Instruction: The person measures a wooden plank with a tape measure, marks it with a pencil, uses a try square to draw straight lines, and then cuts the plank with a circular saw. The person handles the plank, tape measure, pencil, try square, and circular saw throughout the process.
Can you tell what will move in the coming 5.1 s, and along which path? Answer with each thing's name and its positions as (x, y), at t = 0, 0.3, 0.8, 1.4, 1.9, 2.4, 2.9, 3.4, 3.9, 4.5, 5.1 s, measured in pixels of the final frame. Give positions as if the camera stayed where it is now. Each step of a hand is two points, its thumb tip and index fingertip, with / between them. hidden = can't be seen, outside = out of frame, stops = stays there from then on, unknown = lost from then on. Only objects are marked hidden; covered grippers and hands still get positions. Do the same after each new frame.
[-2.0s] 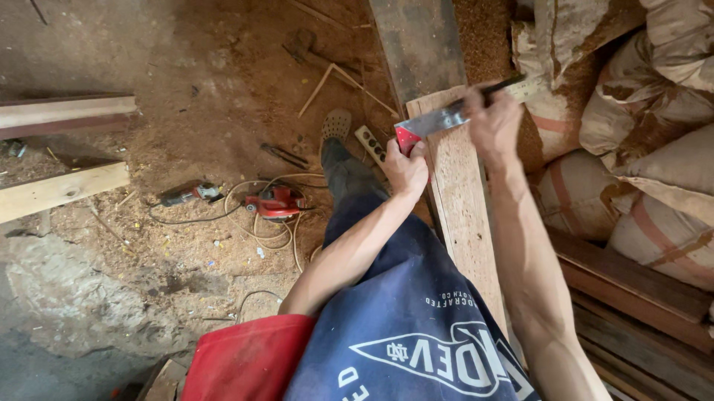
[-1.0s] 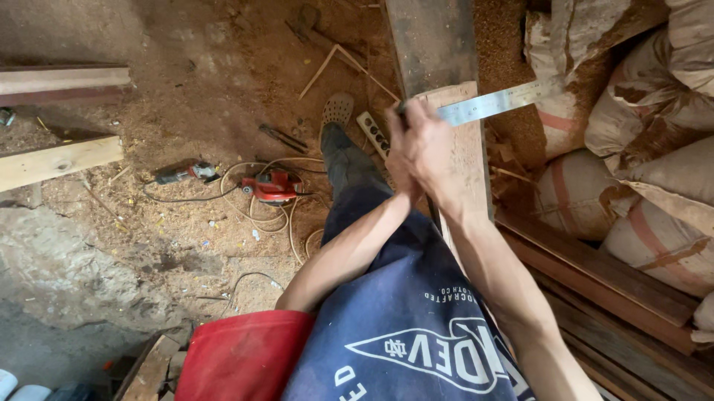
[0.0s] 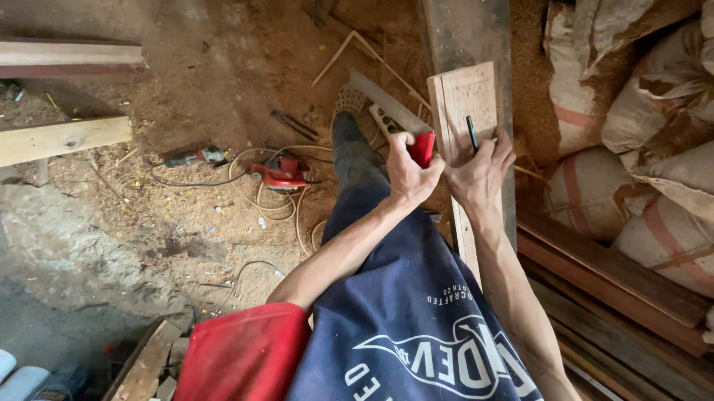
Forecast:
try square with red handle: (399, 115) (391, 97) (346, 79) (466, 94) (464, 99) (461, 99) (455, 104) (476, 95) (388, 101) (419, 109) (425, 104)
dark pencil: (472, 136) (489, 130) (521, 151) (533, 152) (524, 129) (504, 108) (488, 88) (417, 99) (483, 132) (471, 115) (471, 113)
pinkish-brown wooden plank: (469, 228) (465, 213) (469, 219) (469, 219) (469, 219) (469, 219) (469, 219) (469, 219) (467, 244) (458, 233) (457, 222)
left hand: (435, 154)/(411, 140) (416, 121)/(392, 113) (339, 115)/(335, 114) (434, 116)/(425, 115) (443, 124)/(431, 126) (442, 125)/(430, 126) (442, 126)/(431, 127) (441, 123)/(430, 125) (423, 135)/(404, 133) (464, 167)/(431, 118) (459, 164)/(434, 117)
right hand: (439, 157)/(482, 140) (453, 146)/(490, 137) (506, 140)/(502, 138) (529, 140)/(506, 137) (526, 116)/(505, 116) (498, 99)/(495, 100) (477, 80)/(475, 87) (418, 90)/(420, 93) (451, 146)/(461, 136) (444, 125)/(461, 127) (445, 125)/(460, 133)

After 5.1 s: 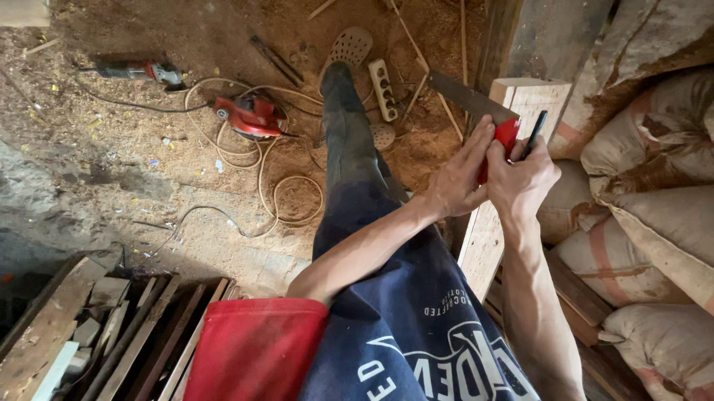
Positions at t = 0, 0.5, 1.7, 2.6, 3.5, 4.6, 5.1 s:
try square with red handle: (482, 106) (480, 104) (475, 101) outside hidden hidden hidden
dark pencil: (534, 134) (531, 133) (480, 69) (561, 218) (484, 361) hidden hidden
pinkish-brown wooden plank: (482, 245) (483, 243) (492, 230) (521, 343) (492, 373) (461, 362) (467, 367)
left hand: (499, 184)/(486, 123) (500, 183)/(486, 123) (505, 180)/(489, 123) (530, 24)/outside (477, 300)/(485, 298) (452, 365)/(466, 358) (458, 382)/(446, 380)
right hand: (500, 139)/(513, 152) (500, 137)/(513, 148) (496, 98)/(493, 77) (578, 210)/(559, 208) (496, 360)/(492, 353) outside outside

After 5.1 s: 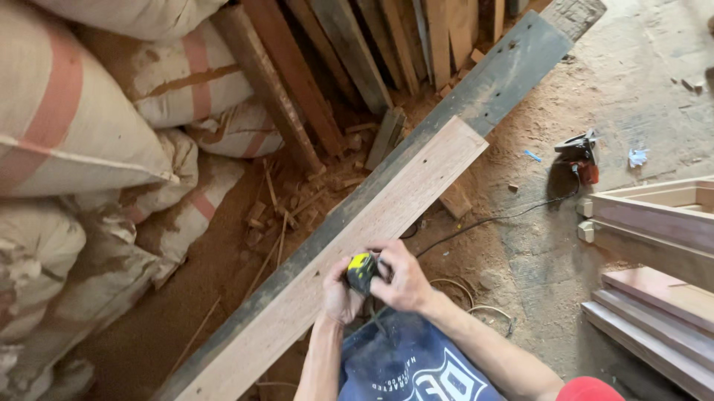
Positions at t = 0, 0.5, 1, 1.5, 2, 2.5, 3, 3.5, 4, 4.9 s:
dark pencil: hidden (401, 259) (435, 216) (443, 188) (402, 259) outside outside outside outside outside
black and yellow tape measure: (363, 272) (372, 293) (361, 305) (346, 302) (243, 376) outside outside outside outside outside
left hand: (346, 258)/(366, 254) (380, 295)/(375, 278) (368, 271)/(368, 278) (354, 268)/(349, 280) (274, 314)/(275, 319) outside outside outside outside outside
right hand: (377, 278)/(379, 263) (385, 286)/(404, 274) (411, 210)/(425, 221) (417, 189)/(424, 191) (379, 256)/(383, 257) outside outside outside (237, 359)/(238, 340) outside

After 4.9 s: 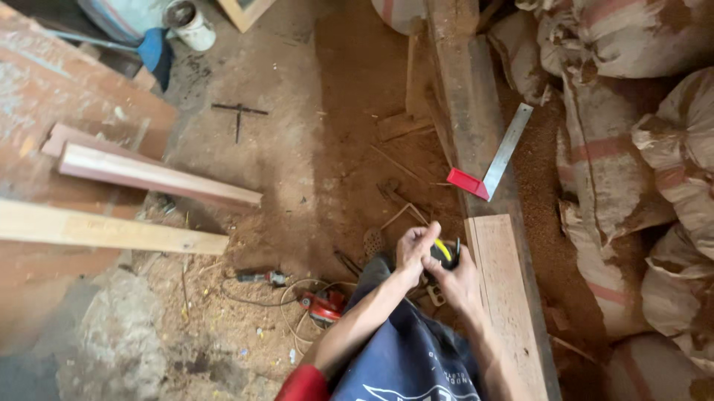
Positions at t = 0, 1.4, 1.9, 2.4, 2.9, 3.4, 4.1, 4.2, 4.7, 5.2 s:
dark pencil: (457, 250) (265, 174) (118, 190) outside (45, 276) (3, 309) (175, 362) (216, 346) (289, 337) outside
black and yellow tape measure: (443, 253) hidden hidden hidden hidden (478, 128) stops
pale yellow plank with a knot: (84, 229) (84, 229) (84, 229) (70, 241) (152, 319) (230, 358) outside (395, 399) (462, 236) (421, 302)
left hand: (434, 224)/(434, 232) (254, 242)/(264, 237) (171, 272)/(180, 266) (201, 258)/(209, 251) (175, 246)/(184, 247) (140, 276)/(174, 299) (276, 301)/(306, 290) (295, 309)/(320, 296) (408, 275)/(415, 271) (487, 240)/(487, 253)
right hand: (428, 257)/(444, 245) (263, 186)/(274, 187) (20, 199)/(44, 188) outside (63, 285)/(48, 291) (42, 292)/(40, 330) (215, 355)/(215, 354) (242, 341)/(250, 340) (298, 312)/(290, 348) outside

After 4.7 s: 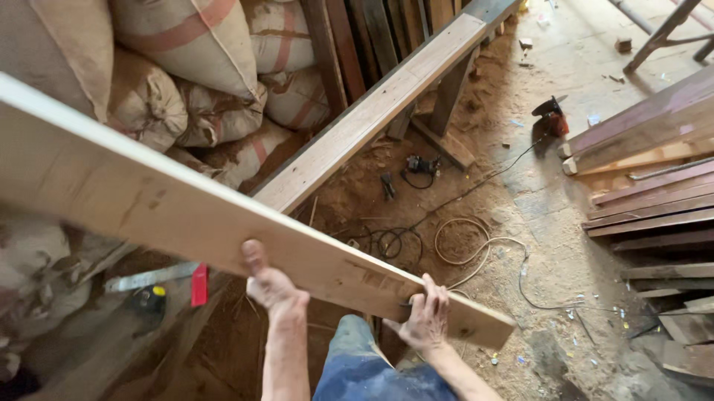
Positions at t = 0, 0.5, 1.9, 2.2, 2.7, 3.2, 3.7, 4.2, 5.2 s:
dark pencil: (408, 306) (378, 191) (489, 51) (489, 51) (494, 53) (442, 68) (407, 66) (405, 86) (391, 81)
pale yellow plank with a knot: (262, 247) (338, 212) (382, 92) (383, 90) (378, 108) (389, 73) (327, 18) (303, 104) (359, 124)
left hand: (251, 245)/(267, 248) (222, 221)/(243, 218) (421, 80)/(401, 45) (419, 80)/(402, 44) (400, 99)/(379, 66) (413, 52)/(383, 21) outside (261, 41)/(246, 104) (374, 125)/(346, 93)
right hand: (387, 317)/(413, 298) (391, 197)/(384, 178) (477, 43)/(486, 48) (478, 45)/(485, 49) (482, 44)/(485, 49) (432, 74)/(432, 71) (400, 81)/(407, 69) (393, 98)/(401, 81) (401, 91)/(384, 80)

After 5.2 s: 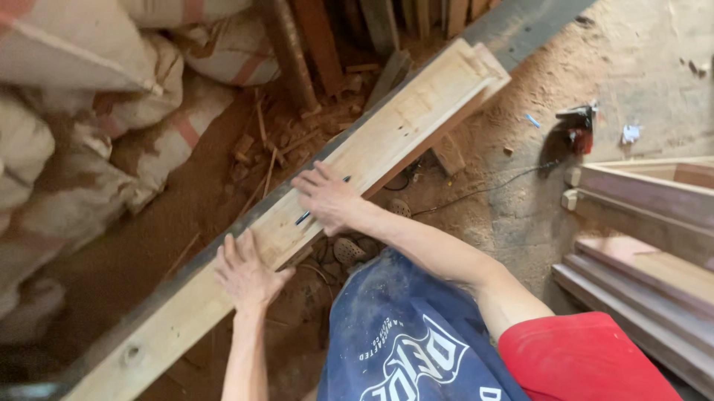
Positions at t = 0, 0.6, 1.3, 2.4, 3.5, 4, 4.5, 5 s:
dark pencil: (321, 200) (341, 190) (353, 184) (263, 250) (248, 286) (449, 130) hidden hidden
pale yellow plank with a knot: (279, 232) (318, 201) (309, 212) (235, 275) (239, 283) (349, 169) (427, 129) (425, 132)
left hand: (287, 272)/(245, 232) (297, 264)/(266, 215) (304, 255)/(280, 208) (234, 295)/(241, 301) (221, 326)/(212, 347) (345, 191)/(319, 173) (445, 134)/(424, 68) (437, 135)/(415, 78)
right hand: (333, 225)/(310, 198) (347, 218)/(331, 194) (363, 211)/(346, 189) (289, 267)/(266, 246) (262, 301)/(247, 280) (434, 124)/(443, 126) (471, 104)/(488, 96) (470, 103)/(482, 98)

